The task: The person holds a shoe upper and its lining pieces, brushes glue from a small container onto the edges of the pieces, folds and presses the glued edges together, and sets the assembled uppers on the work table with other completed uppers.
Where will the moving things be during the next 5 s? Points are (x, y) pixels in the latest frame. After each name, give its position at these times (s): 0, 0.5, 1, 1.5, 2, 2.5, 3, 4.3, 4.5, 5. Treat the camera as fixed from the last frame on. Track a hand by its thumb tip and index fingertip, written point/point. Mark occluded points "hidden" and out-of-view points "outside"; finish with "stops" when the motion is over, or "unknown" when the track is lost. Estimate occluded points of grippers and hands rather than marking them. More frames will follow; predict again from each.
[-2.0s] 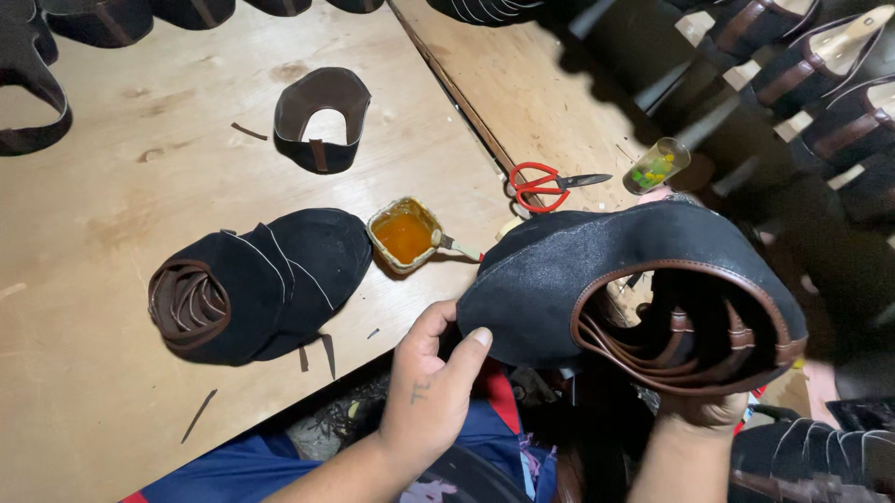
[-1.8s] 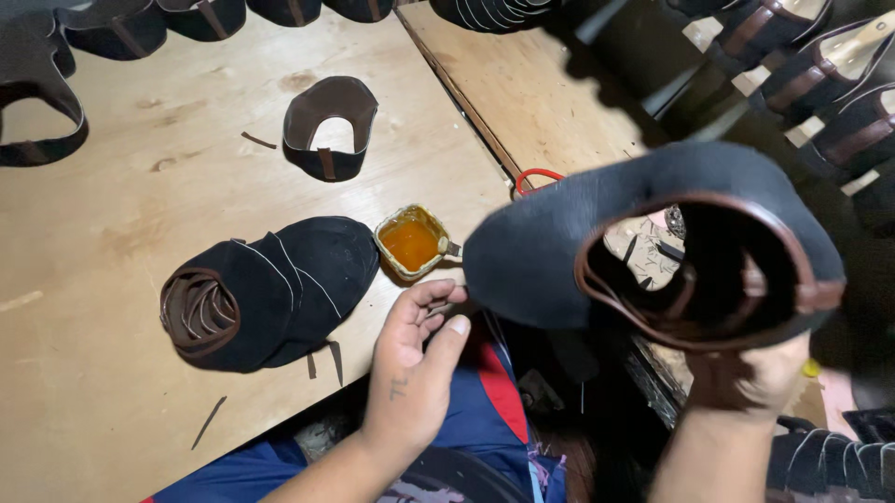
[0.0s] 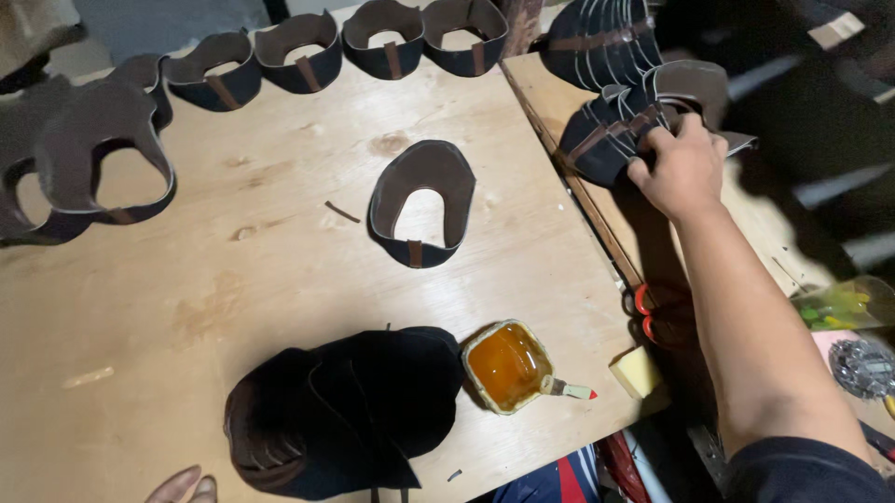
black shoe upper with brown lining: (421, 204) (421, 204) (421, 204) (421, 204) (421, 204) (421, 204) (421, 204) (424, 200) (408, 189) (553, 249)
left hand: (212, 459)/(191, 455) (221, 438)/(210, 435) (165, 289)/(145, 245) (127, 207)/(99, 165) (178, 371)/(120, 348) outside outside (244, 465)/(159, 365) stops
right hand: (620, 160)/(630, 131) (513, 266)/(520, 250) (513, 265)/(523, 252) (520, 266)/(530, 256) (516, 262)/(527, 253) (595, 250)/(587, 255) (547, 432)/(548, 457) (379, 271)/(376, 233) (391, 244)/(390, 214) (629, 390)/(615, 359)

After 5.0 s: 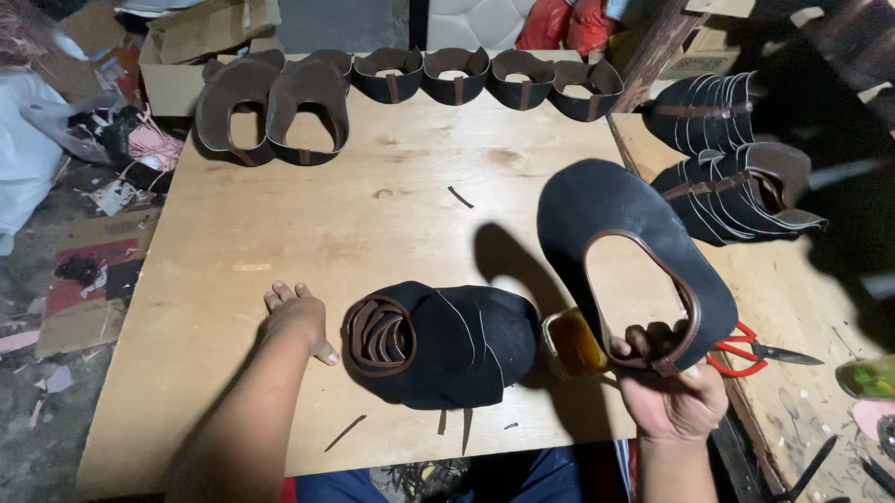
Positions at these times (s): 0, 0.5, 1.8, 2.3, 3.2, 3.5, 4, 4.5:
black shoe upper with brown lining: (632, 263) (644, 256) (595, 249) (577, 264) (437, 167) (398, 151) (388, 146) (395, 176)
right hand: (689, 372)/(681, 345) (683, 339)/(680, 307) (640, 338)/(630, 304) (685, 356)/(657, 354) (443, 219)/(439, 205) (399, 191)/(376, 175) (387, 183)/(372, 140) (534, 380)/(527, 375)

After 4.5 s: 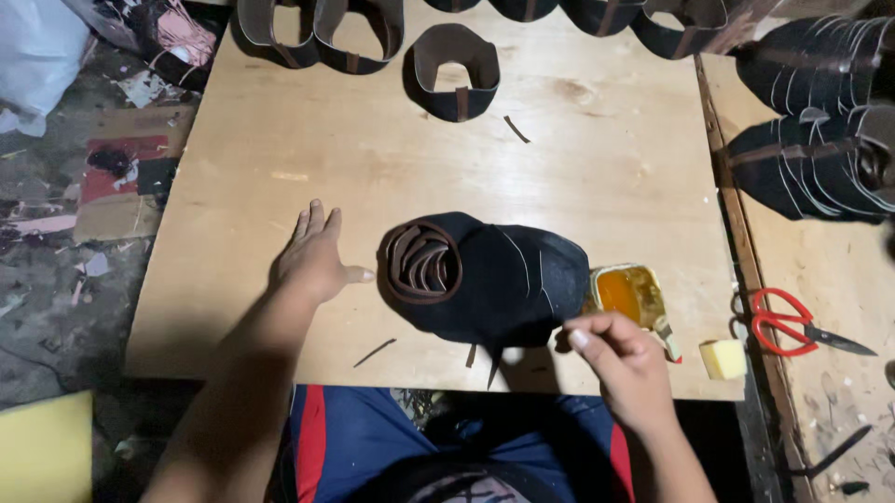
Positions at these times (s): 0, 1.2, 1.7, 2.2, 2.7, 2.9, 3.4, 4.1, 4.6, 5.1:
black shoe upper with brown lining: (454, 272) (369, 282) (345, 384) (385, 354) (449, 381) (466, 397) (476, 445) (487, 470) (451, 473) (424, 466)
glue brush with red-tipped handle: (668, 342) (699, 360) (661, 290) (679, 328) (615, 399) (585, 405) (598, 422) (596, 462) (570, 460) (568, 459)
left hand: (367, 277)/(333, 210) (314, 273)/(301, 254) (395, 346)/(400, 323) (426, 347)/(426, 317) (477, 367)/(486, 353) (481, 374)/(484, 370) (460, 370)/(480, 355) (478, 375)/(486, 350) (459, 380)/(459, 336) (469, 372)/(455, 329)
right hand: (580, 330)/(572, 324) (690, 358)/(681, 344) (648, 299)/(653, 288) (671, 328)/(675, 315) (582, 409)/(590, 382) (552, 406)/(559, 389) (546, 421)/(557, 408) (538, 433)/(554, 420) (527, 442)/(544, 430) (529, 449)/(546, 440)

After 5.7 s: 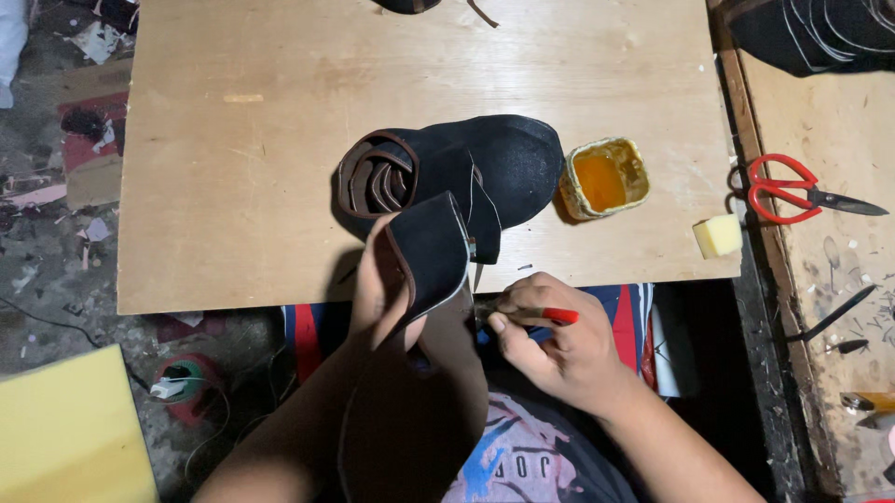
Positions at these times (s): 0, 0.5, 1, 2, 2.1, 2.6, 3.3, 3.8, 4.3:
black shoe upper with brown lining: (417, 352) (414, 338) (410, 346) (450, 334) (455, 335) (444, 322) (436, 298) (415, 319) (401, 306)
glue brush with red-tipped handle: (529, 316) (631, 258) (657, 166) (593, 277) (586, 268) (604, 257) (603, 261) (614, 293) (611, 291)
left hand: (429, 260)/(415, 216) (421, 262)/(421, 233) (438, 279)/(449, 260) (463, 254)/(461, 233) (463, 251)/(463, 229) (488, 278)/(493, 223) (478, 286)/(474, 210) (474, 313)/(494, 273) (461, 279)/(464, 237)
right hand: (492, 316)/(505, 307) (600, 252)/(602, 233) (640, 174)/(649, 162) (545, 280)/(557, 261) (544, 278)/(554, 259) (558, 269)/(570, 251) (556, 263)/(572, 243) (562, 294)/(576, 279) (562, 292)/(574, 278)

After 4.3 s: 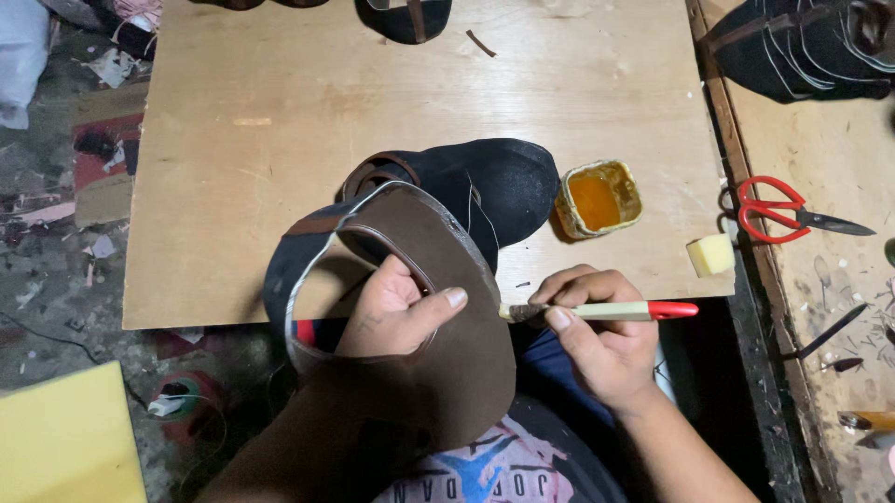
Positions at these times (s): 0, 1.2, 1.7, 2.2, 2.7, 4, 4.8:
black shoe upper with brown lining: (399, 324) (424, 329) (440, 351) (430, 362) (428, 386) (419, 390) (388, 375)
glue brush with red-tipped handle: (601, 310) (657, 244) (638, 289) (626, 294) (654, 293) (649, 295) (633, 313)
left hand: (457, 298)/(461, 258) (468, 301)/(494, 291) (490, 327)/(512, 315) (492, 326)/(520, 313) (489, 343)/(517, 334) (498, 354)/(521, 315) (487, 327)/(499, 282)
right hand: (554, 311)/(566, 298) (643, 245)/(636, 238) (593, 298)/(597, 278) (578, 306)/(586, 288) (615, 304)/(625, 281) (601, 298)/(611, 283) (593, 314)/(600, 302)

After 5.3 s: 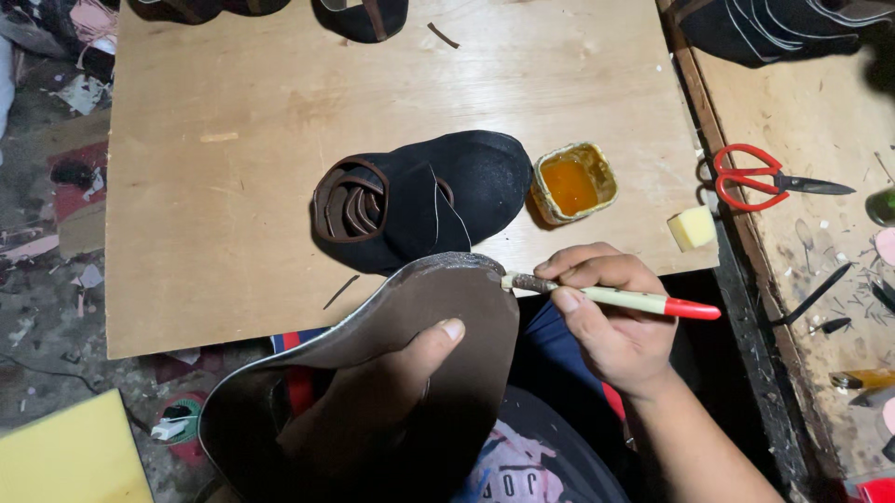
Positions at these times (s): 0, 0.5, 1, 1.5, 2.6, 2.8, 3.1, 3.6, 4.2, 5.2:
black shoe upper with brown lining: (378, 384) (443, 330) (444, 346) (430, 347) (447, 331) (457, 335) (458, 335) (443, 318) (444, 323) (411, 313)
glue brush with red-tipped handle: (611, 296) (605, 268) (613, 264) (659, 197) (630, 254) (641, 247) (642, 250) (615, 287) (602, 265) (590, 312)
left hand: (464, 344)/(464, 274) (455, 294)/(459, 264) (467, 317)/(479, 275) (465, 358)/(484, 330) (487, 326)/(509, 317) (488, 332)/(507, 320) (487, 333)/(505, 324) (478, 317)/(497, 309) (473, 302)/(487, 302) (450, 286)/(472, 293)
right hand: (563, 298)/(574, 283) (575, 267)/(569, 241) (574, 264)/(573, 245) (614, 197)/(619, 183) (581, 257)/(586, 241) (585, 256)/(589, 241) (579, 255)/(586, 241) (558, 290)/(563, 278) (557, 269)/(559, 249) (539, 310)/(540, 299)

